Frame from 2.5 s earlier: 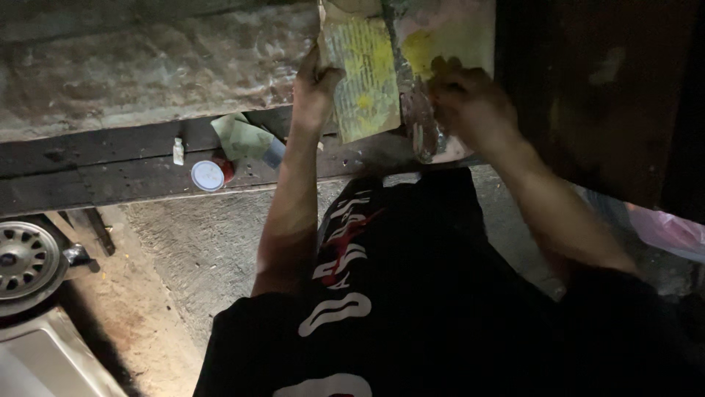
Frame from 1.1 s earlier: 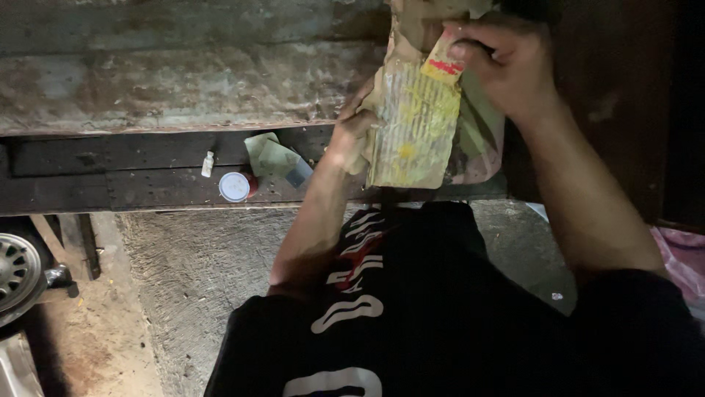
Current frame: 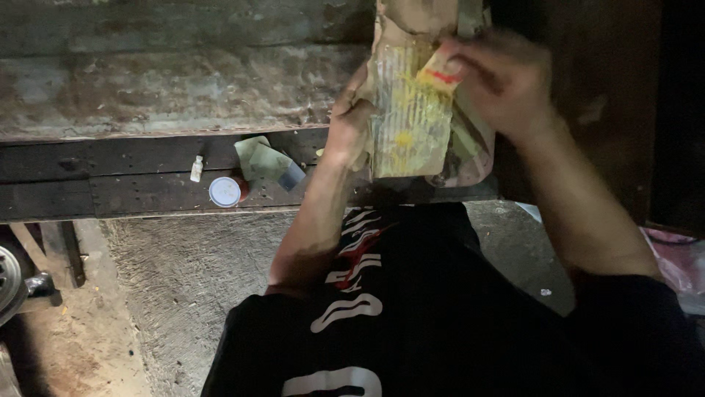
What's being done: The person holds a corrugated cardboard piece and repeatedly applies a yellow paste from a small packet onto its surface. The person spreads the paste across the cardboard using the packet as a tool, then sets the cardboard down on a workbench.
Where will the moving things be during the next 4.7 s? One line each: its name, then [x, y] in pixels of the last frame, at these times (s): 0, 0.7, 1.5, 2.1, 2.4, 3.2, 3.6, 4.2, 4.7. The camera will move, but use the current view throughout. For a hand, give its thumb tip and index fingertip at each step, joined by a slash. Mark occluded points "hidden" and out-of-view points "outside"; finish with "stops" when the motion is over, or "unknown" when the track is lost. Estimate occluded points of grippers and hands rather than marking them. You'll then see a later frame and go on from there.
corrugated cardboard piece with yellow paste: [413, 86] [414, 91] [403, 82] [391, 78] [387, 77] [358, 70] [402, 93] [409, 96] [413, 89]
small yellow and red spreader packet: [442, 69] [442, 71] [425, 89] [424, 98] [416, 109] [425, 108] [469, 53] [470, 52] [483, 59]
left hand: [374, 112]/[375, 66] [377, 102]/[376, 57] [373, 91]/[372, 44] [359, 87]/[354, 43] [356, 85]/[343, 49] [350, 98]/[318, 57] [375, 120]/[360, 64] [378, 122]/[387, 77] [378, 116]/[380, 68]
right hand: [449, 63]/[448, 42] [454, 64]/[453, 46] [435, 81]/[433, 66] [433, 88]/[428, 72] [417, 99]/[416, 88] [441, 100]/[440, 86] [493, 48]/[498, 28] [492, 52]/[497, 28] [503, 52]/[509, 30]

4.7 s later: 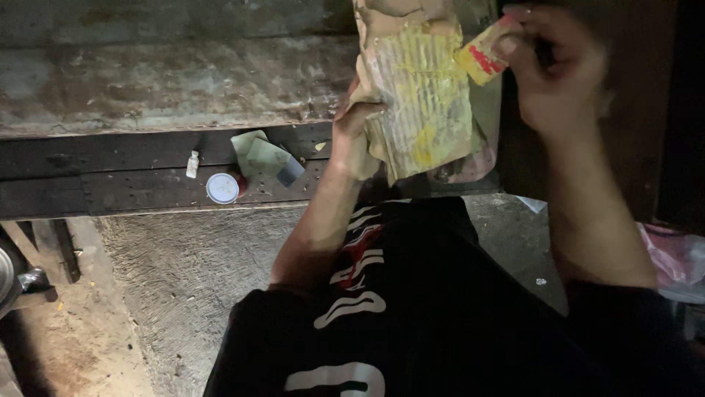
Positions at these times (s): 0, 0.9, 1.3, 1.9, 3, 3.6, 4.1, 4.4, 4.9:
corrugated cardboard piece with yellow paste: [414, 84] [420, 83] [420, 83] [352, 65] [354, 75] stops
small yellow and red spreader packet: [487, 53] [470, 71] [454, 72] [502, 69] [452, 91] [473, 78] [456, 87] [467, 87] [472, 72]
left hand: [379, 110]/[381, 62] [389, 114]/[391, 68] [398, 112]/[396, 73] [334, 83]/[336, 65] [332, 88]/[331, 70] [333, 89]/[333, 68] [332, 90]/[333, 79] stops
right hand: [507, 46]/[513, 24] [487, 61]/[492, 50] [472, 60]/[477, 52] [518, 71]/[533, 58] [454, 96]/[450, 90] [479, 83]/[483, 76] [465, 85]/[465, 82] [473, 84]/[477, 78] [479, 80]/[482, 71]

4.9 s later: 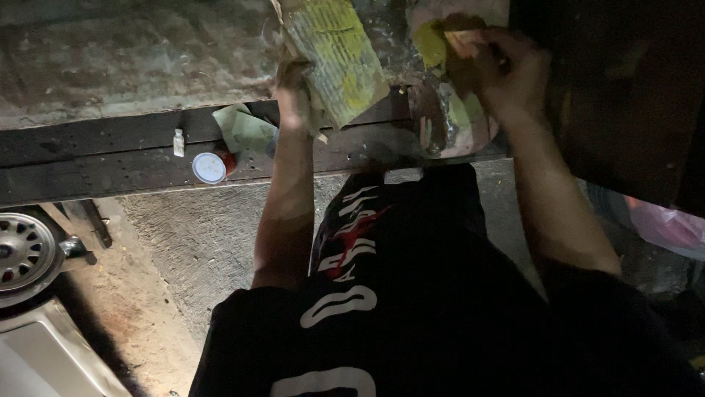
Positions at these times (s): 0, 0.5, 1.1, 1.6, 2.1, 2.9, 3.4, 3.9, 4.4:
corrugated cardboard piece with yellow paste: [329, 47] [326, 46] [355, 46] [363, 42] [351, 41] [337, 39] [336, 35] stops
small yellow and red spreader packet: [466, 43] [443, 76] [454, 61] [474, 61] [444, 53] [430, 61] [434, 68] [450, 57] [450, 37]
left hand: [307, 69]/[307, 56] [304, 67]/[302, 42] [330, 67]/[317, 30] [343, 62]/[339, 25] [331, 65]/[323, 35] [316, 67]/[316, 37] [312, 64]/[317, 53] [312, 58]/[310, 33] [315, 59]/[308, 26]
right hand: [475, 53]/[480, 41] [447, 87]/[451, 75] [460, 60]/[468, 47] [479, 55]/[480, 50] [453, 70]/[445, 53] [440, 73]/[430, 56] [442, 79]/[431, 60] [460, 70]/[453, 57] [455, 43]/[462, 31]

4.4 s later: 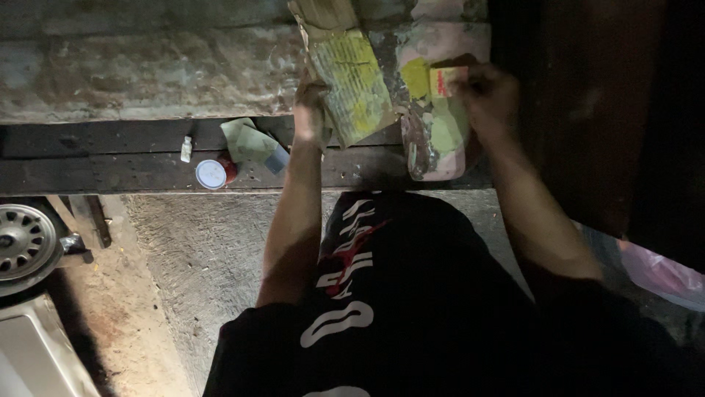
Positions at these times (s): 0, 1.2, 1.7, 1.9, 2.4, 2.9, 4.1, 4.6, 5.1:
corrugated cardboard piece with yellow paste: [345, 68] [340, 71] [341, 72] [341, 71] [345, 65] [372, 80] [372, 86] [372, 83] [368, 87]
small yellow and red spreader packet: [448, 82] [436, 118] [437, 97] [436, 104] [437, 98] [440, 101] hidden hidden [448, 100]
left hand: [323, 91]/[319, 61] [316, 95]/[311, 67] [315, 92]/[314, 65] [317, 94]/[314, 70] [321, 89]/[324, 72] [347, 97]/[341, 72] [345, 102]/[347, 74] [346, 103]/[339, 77] [343, 104]/[343, 79]
right hand: [453, 87]/[460, 78] [440, 127]/[434, 122] [446, 95]/[447, 89] [444, 98]/[446, 93] [442, 96]/[446, 89] [448, 98]/[450, 94] [452, 141]/[443, 131] [443, 129]/[436, 123] [449, 100]/[451, 90]

